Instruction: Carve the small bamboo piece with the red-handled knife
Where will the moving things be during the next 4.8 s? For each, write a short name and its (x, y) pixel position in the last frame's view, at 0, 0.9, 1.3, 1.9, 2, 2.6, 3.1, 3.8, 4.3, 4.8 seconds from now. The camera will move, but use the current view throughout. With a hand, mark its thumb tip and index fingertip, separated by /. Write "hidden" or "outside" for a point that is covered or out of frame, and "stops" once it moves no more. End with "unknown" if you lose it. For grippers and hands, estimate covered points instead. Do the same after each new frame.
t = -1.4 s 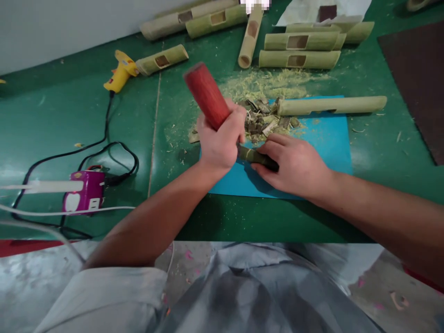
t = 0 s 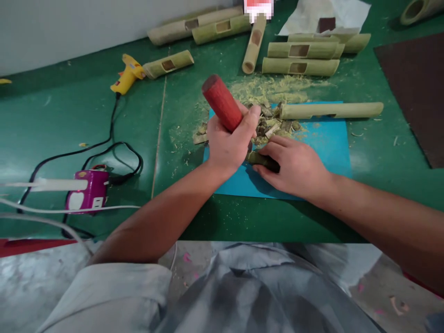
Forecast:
red-handled carving knife: (228, 112) (224, 116) (226, 117) (222, 112) (222, 112) (228, 120) (217, 114) (233, 118) (225, 115) (230, 110)
left hand: (261, 101)/(246, 128) (254, 99)/(241, 126) (258, 101)/(245, 127) (256, 93)/(236, 123) (256, 96)/(237, 123) (260, 105)/(248, 131) (246, 98)/(240, 125) (261, 99)/(242, 136) (260, 100)/(244, 126) (264, 100)/(248, 131)

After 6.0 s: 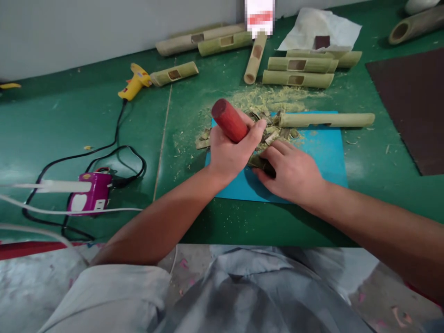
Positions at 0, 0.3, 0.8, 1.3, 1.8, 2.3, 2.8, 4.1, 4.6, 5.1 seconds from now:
red-handled carving knife: (234, 128) (231, 127) (228, 122) (234, 129) (229, 133) (228, 136) stops
left hand: (275, 118)/(254, 138) (266, 112)/(251, 140) (258, 107)/(246, 130) (264, 118)/(255, 138) (260, 125)/(251, 139) stops
right hand: (257, 167)/(260, 164) (255, 167)/(259, 167) (257, 167)/(261, 165) (258, 167)/(260, 165) (253, 172)/(256, 159) (247, 189)/(254, 127) (249, 186)/(253, 129) (253, 177)/(260, 123) (258, 173)/(257, 157) (257, 169)/(260, 166)

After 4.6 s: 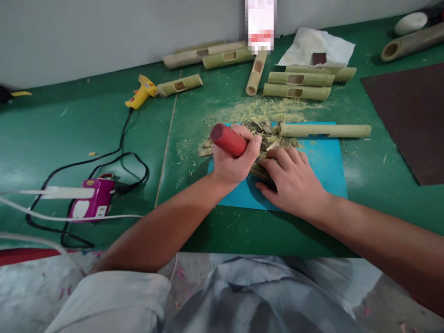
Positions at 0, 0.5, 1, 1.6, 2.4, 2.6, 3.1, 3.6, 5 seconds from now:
red-handled carving knife: (234, 144) (232, 146) (237, 141) (233, 132) (235, 135) (240, 130) (235, 131) (234, 134) (229, 131)
left hand: (262, 137)/(253, 150) (261, 136)/(252, 151) (265, 133)/(249, 157) (267, 122)/(253, 149) (271, 126)/(252, 150) (273, 130)/(250, 155) (270, 121)/(254, 149) (263, 128)/(252, 147) (260, 116)/(249, 143)
right hand: (259, 180)/(258, 165) (258, 177)/(261, 173) stops

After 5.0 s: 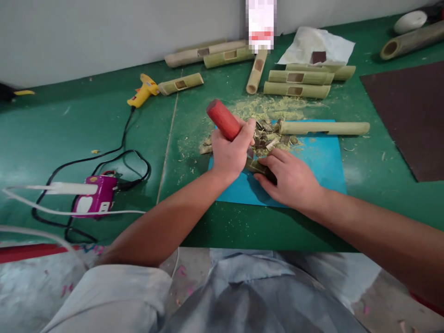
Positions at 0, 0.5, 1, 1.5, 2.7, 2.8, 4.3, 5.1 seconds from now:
red-handled carving knife: (230, 128) (235, 130) (234, 129) (239, 135) (238, 133) (239, 127) (236, 128) (231, 128)
left hand: (261, 113)/(250, 140) (266, 120)/(253, 143) (267, 119)/(253, 145) (267, 121)/(253, 147) (271, 123)/(253, 149) (268, 124)/(250, 151) (266, 120)/(253, 142) (263, 118)/(250, 147)

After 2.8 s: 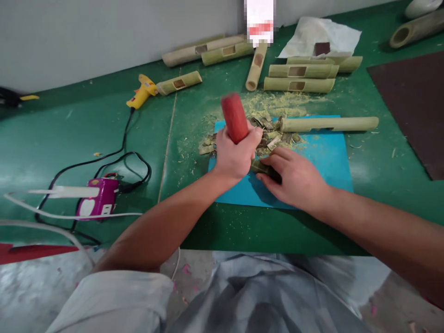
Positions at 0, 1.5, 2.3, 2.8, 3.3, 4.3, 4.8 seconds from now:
red-handled carving knife: (237, 126) (235, 127) (229, 127) (239, 135) (233, 134) (215, 132) (229, 146)
left hand: (268, 122)/(250, 150) (266, 117)/(253, 141) (263, 115)/(250, 146) (267, 127)/(256, 149) (259, 130)/(245, 152) (241, 118)/(241, 144) (267, 138)/(251, 154)
right hand: (260, 173)/(261, 172) (259, 173)/(262, 169) (259, 173)/(261, 170) (259, 174)/(261, 173) (259, 175)/(260, 172) (272, 173)/(264, 166) (268, 174)/(262, 168)

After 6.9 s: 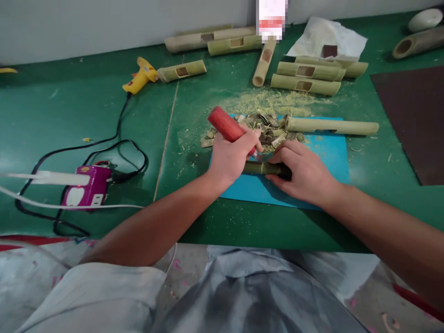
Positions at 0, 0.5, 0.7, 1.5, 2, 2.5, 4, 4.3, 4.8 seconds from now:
red-handled carving knife: (234, 134) (237, 142) (233, 148) (241, 152) (247, 160) (249, 163) (237, 159) (244, 159) (250, 166)
small dark green bamboo piece: (265, 168) (267, 169) (269, 167) (276, 166) (283, 168) (286, 169) (276, 168) (283, 167) (288, 168)
left hand: (263, 125)/(256, 147) (277, 139)/(258, 154) (270, 143)/(257, 155) (268, 155)/(265, 150) (279, 167)/(273, 163) (282, 169)/(277, 168) (272, 161)/(260, 170) (280, 161)/(275, 164) (286, 171)/(282, 172)
right hand: (269, 173)/(270, 169) (268, 175)/(269, 169) (267, 174)/(272, 169) (276, 171)/(276, 162) (277, 174)/(275, 166) (275, 173)/(275, 168) (275, 174)/(276, 168) stops

